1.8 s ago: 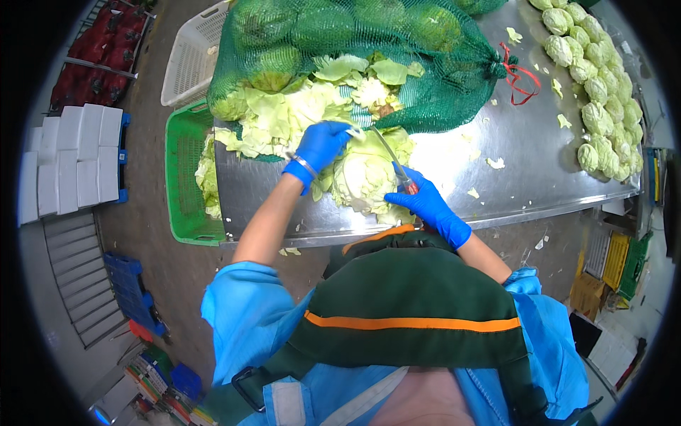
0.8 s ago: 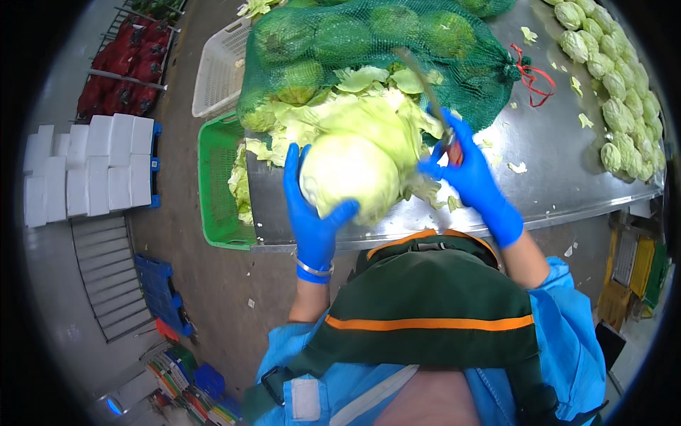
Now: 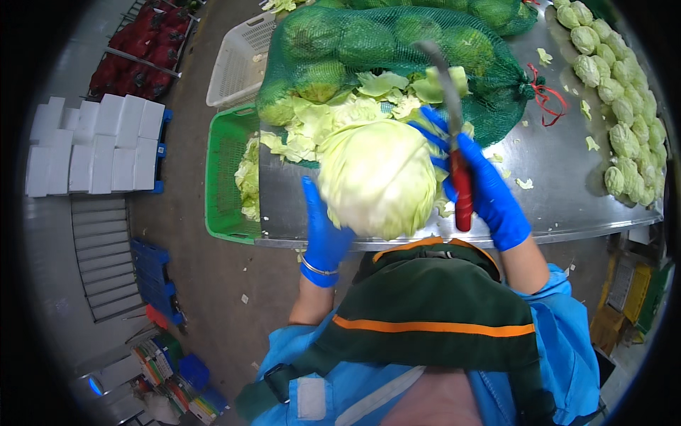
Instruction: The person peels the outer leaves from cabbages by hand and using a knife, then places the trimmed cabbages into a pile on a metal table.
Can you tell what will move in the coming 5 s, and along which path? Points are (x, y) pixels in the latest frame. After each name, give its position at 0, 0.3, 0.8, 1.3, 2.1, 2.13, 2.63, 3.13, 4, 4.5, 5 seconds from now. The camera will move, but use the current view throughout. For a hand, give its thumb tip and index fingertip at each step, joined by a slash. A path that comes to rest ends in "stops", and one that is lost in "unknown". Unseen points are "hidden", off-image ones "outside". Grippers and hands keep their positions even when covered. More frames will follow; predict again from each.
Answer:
pale green cabbage: (377, 178) (396, 180) (364, 171) (391, 184) (380, 184) (383, 186) (318, 148) (498, 194) (647, 144) hidden hidden
curved knife with red handle: (454, 133) (455, 154) (484, 143) (416, 186) (430, 146) (405, 151) (473, 145) (508, 223) (641, 162) (497, 73) (483, 133)
cabbage with green outer leaves: (318, 81) (318, 81) (318, 81) (318, 81) (318, 81) (318, 81) (318, 81) (318, 81) (349, 91) (372, 100) (466, 172)
green mesh sack of cabbages: (396, 66) (396, 66) (396, 66) (396, 66) (396, 66) (396, 66) (396, 66) (396, 66) (379, 93) (418, 65) (412, 84)
clump of cabbage leaves with stem end: hidden hidden hidden (368, 156) hidden hidden hidden hidden hidden hidden (380, 177)
left hand: (311, 188)/(338, 159) (403, 228)/(349, 151) (385, 200)/(338, 153) (409, 200)/(368, 169) (391, 228)/(350, 155) (390, 233)/(354, 156) (290, 172)/(332, 138) (365, 180)/(360, 163) (289, 61)/(289, 51) (404, 4)/(395, 5) (446, 228)/(446, 210)
right hand: (452, 134)/(426, 120) (432, 169)/(422, 140) (474, 156)/(470, 132) (438, 209)/(424, 188) (408, 186)/(414, 111) (407, 173)/(415, 114) (450, 149)/(456, 129) (519, 186)/(507, 169) (647, 157)/(641, 146) (487, 72)/(473, 70) (476, 136)/(475, 130)

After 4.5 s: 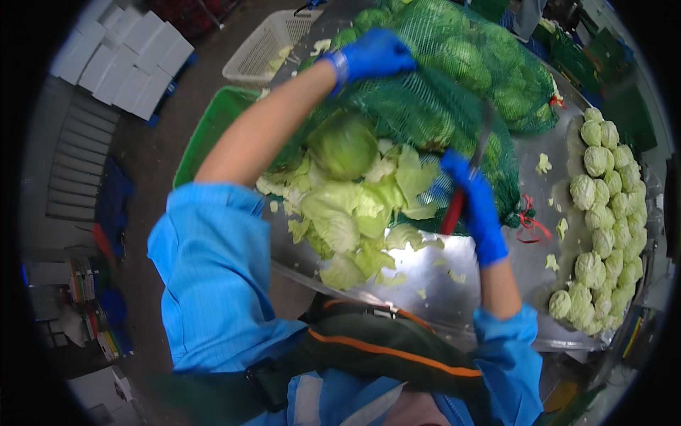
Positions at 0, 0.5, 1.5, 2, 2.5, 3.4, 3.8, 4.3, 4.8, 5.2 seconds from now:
curved knife with red handle: (472, 170) (434, 217) (404, 252) (367, 244) (379, 232) (382, 223) (447, 213) (407, 253) (399, 254) (400, 248)
cabbage with green outer leaves: (343, 145) (403, 244) (348, 231) (346, 227) (345, 216) (361, 236) (370, 235) (374, 232) (363, 227) (370, 226)
green mesh sack of cabbages: (410, 128) (395, 143) stops
clump of cabbage leaves with stem end: hidden (321, 215) (278, 188) stops
left hand: (413, 68)/(407, 66) (358, 284)/(365, 269) (346, 258)/(348, 207) (348, 242)/(340, 193) (357, 210)/(358, 189) (355, 201)/(351, 195) (357, 249)/(348, 209) (310, 222)/(322, 209) (348, 238)/(345, 199) (313, 220)/(317, 202)
right hand: (460, 167)/(452, 157) (426, 218)/(430, 211) (395, 254)/(410, 235) (364, 259)/(371, 254) (372, 246)/(378, 243) (367, 245)/(388, 219) (431, 215)/(439, 217) (387, 255)/(403, 244) (384, 246)/(404, 242) (373, 249)/(403, 233)

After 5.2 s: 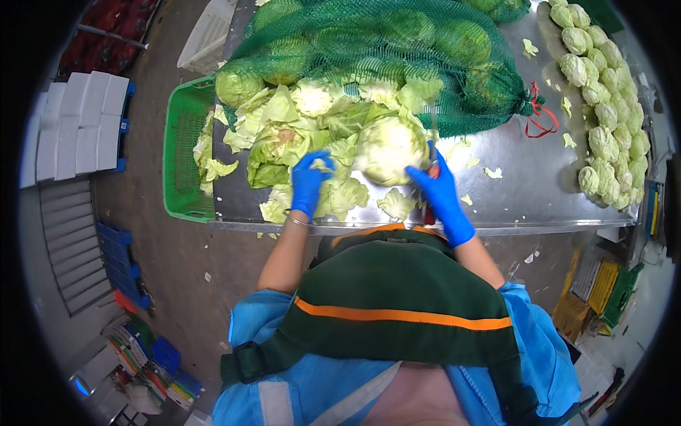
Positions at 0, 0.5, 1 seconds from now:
curved knife with red handle: (433, 160) (434, 149) (435, 133)
left hand: (330, 168)/(326, 148) (403, 160)/(382, 108) (376, 164)/(353, 120)
right hand: (408, 170)/(427, 145) (437, 171)/(438, 146) (420, 137)/(423, 130)

